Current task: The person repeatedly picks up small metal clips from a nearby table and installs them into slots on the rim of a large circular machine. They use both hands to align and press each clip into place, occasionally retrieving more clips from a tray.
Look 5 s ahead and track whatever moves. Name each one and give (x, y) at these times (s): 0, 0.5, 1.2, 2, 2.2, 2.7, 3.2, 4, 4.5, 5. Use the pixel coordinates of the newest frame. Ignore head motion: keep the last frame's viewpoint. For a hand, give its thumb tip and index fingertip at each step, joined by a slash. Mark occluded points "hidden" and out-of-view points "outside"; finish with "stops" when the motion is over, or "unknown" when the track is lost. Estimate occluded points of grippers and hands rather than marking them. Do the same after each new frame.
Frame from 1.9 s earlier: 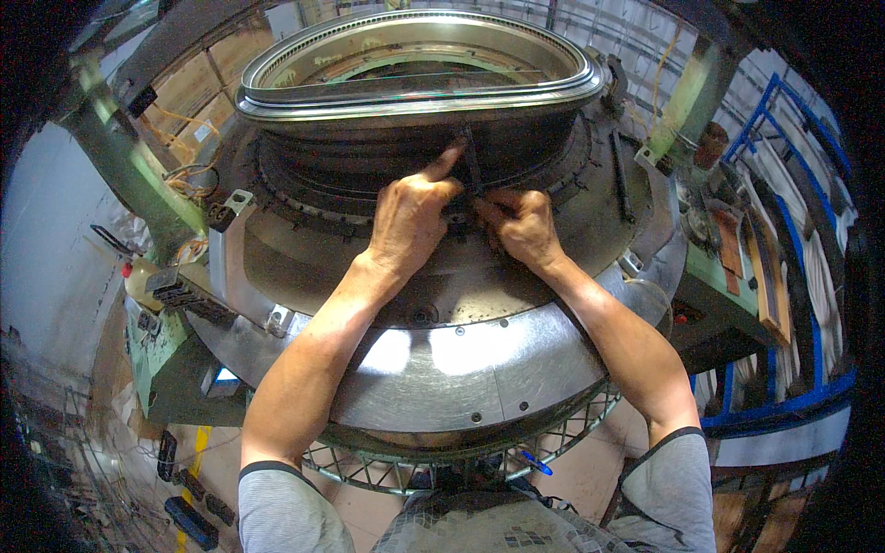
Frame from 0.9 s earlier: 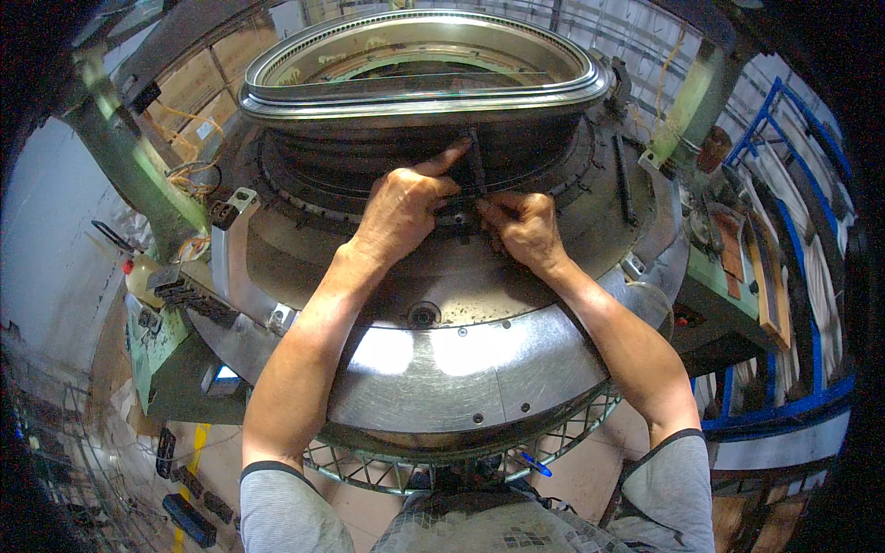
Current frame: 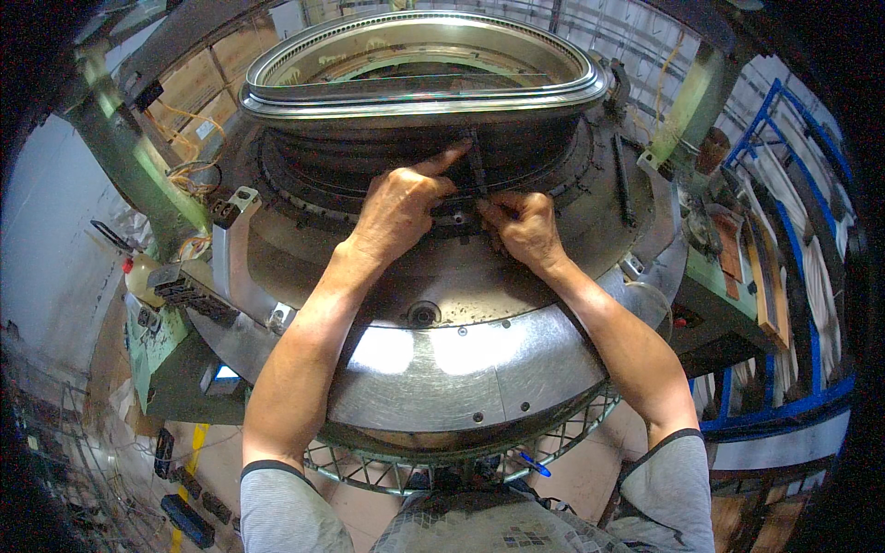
left hand: (431, 198)/(452, 189) (434, 198)/(454, 192) (431, 198)/(453, 194) (430, 195)/(452, 192) (429, 196)/(453, 192) (429, 198)/(452, 193) (427, 200)/(454, 194) (425, 197)/(464, 191) (430, 198)/(467, 191) (433, 196)/(475, 189)

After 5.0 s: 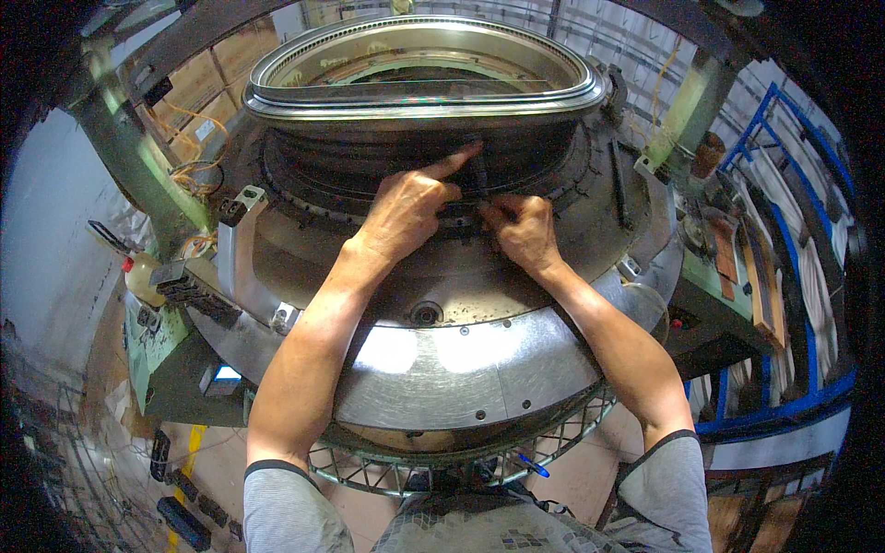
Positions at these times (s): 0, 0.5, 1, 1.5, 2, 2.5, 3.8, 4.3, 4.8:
stack of thin metal strips: hidden hidden hidden hidden hidden hidden (463, 193) (462, 179) (463, 169)
left hand: (435, 198)/(476, 192) (424, 195)/(453, 179) (424, 194)/(438, 195) (410, 174)/(412, 179) (413, 176)/(470, 127) (413, 181)/(458, 133) (462, 186)/(465, 177) (461, 182)/(468, 165) (468, 181)/(471, 166)
right hand: (484, 207)/(484, 205) (478, 212)/(480, 213) (482, 219)/(484, 220) (460, 168)/(467, 168) (460, 169)/(487, 171) (472, 176)/(457, 161) (481, 227)/(477, 232) (487, 217)/(483, 212) (487, 217)/(483, 222)

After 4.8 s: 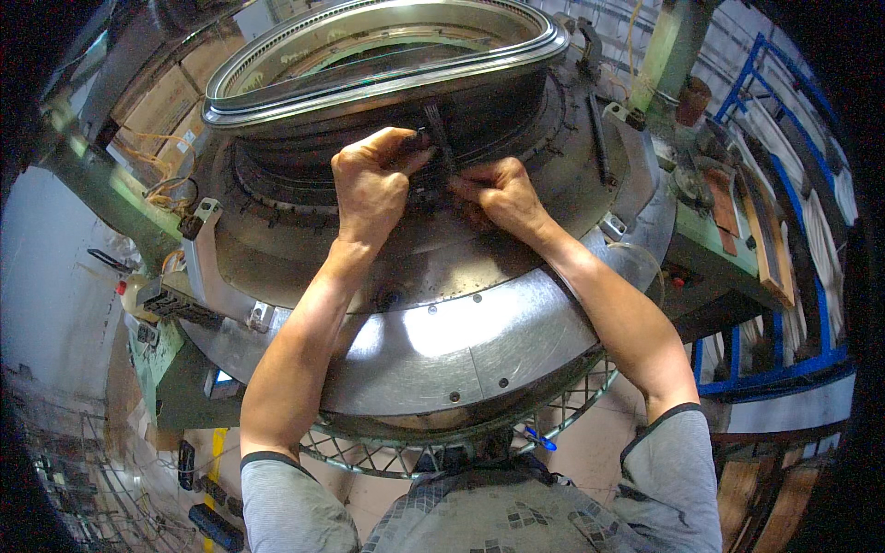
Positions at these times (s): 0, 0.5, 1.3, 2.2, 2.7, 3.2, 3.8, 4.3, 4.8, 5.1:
left hand: (422, 155)/(422, 139) (410, 172)/(425, 165) (412, 178)/(427, 169) stops
right hand: (452, 189)/(449, 195) (455, 174)/(461, 187) (456, 174)/(463, 185) stops

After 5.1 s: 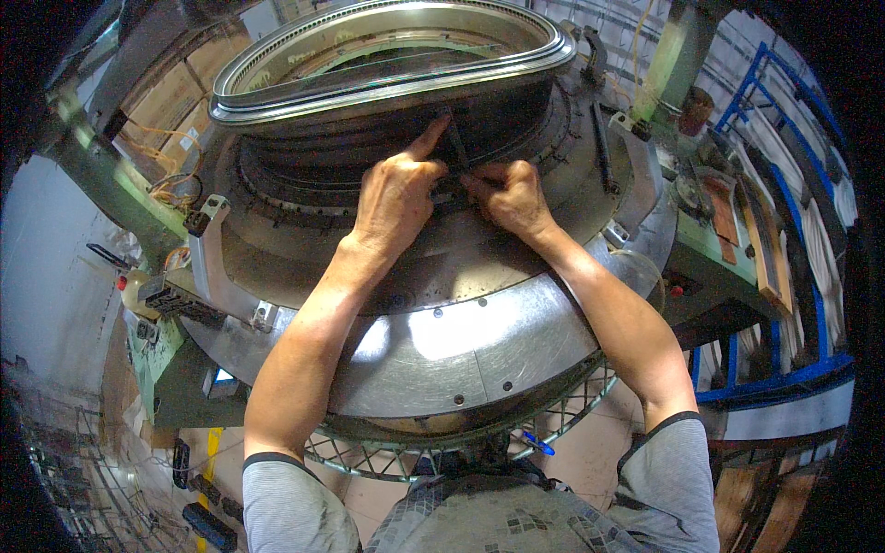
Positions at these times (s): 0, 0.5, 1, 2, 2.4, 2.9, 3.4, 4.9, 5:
left hand: (418, 180)/(434, 177) (417, 181)/(431, 180) (421, 181)/(433, 181) (414, 179)/(453, 136) (420, 178)/(427, 175) (411, 178)/(408, 185) (431, 167)/(428, 175) (385, 162)/(422, 121) (393, 169)/(415, 142)
right hand: (464, 178)/(467, 183) (464, 177)/(468, 181) (463, 176)/(468, 176) (464, 181)/(467, 177) (464, 180)/(468, 175) (470, 192)/(481, 194) (473, 160)/(474, 153) (442, 141)/(427, 133) (456, 131)/(442, 125)

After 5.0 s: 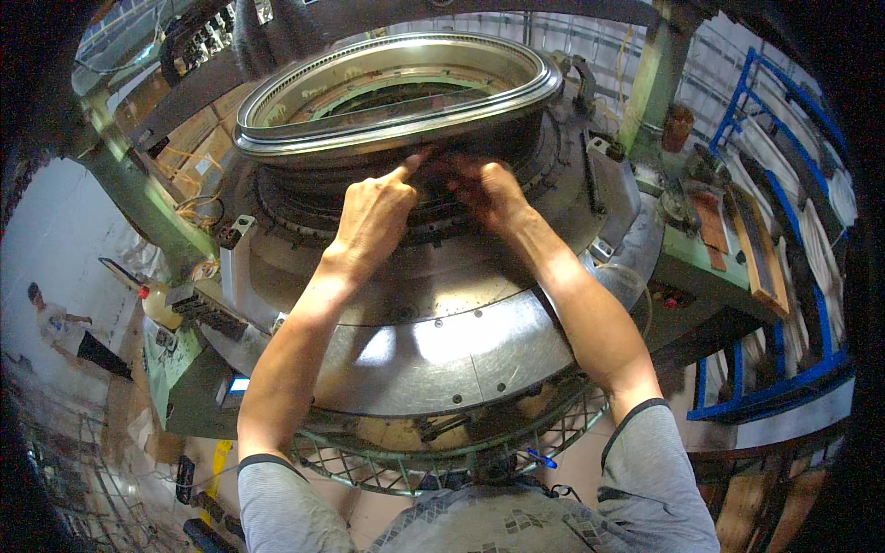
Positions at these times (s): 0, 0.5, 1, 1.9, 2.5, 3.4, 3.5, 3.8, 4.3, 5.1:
left hand: (400, 198)/(418, 174) (455, 184)/(448, 176) (454, 205)/(452, 202) (458, 214)/(458, 199) (453, 218)/(459, 199) (461, 214)/(460, 201) (460, 214)/(460, 201) (459, 214)/(459, 204) (458, 217)/(459, 201) (460, 222)/(456, 205)
right hand: (455, 163)/(442, 158) (465, 225)/(463, 224) (475, 203)/(475, 208) (474, 202)/(473, 209) (474, 203)/(475, 209) (474, 201)/(476, 208) (474, 201)/(476, 208) (474, 200)/(476, 208) (478, 207)/(475, 207) (477, 209)/(475, 209)

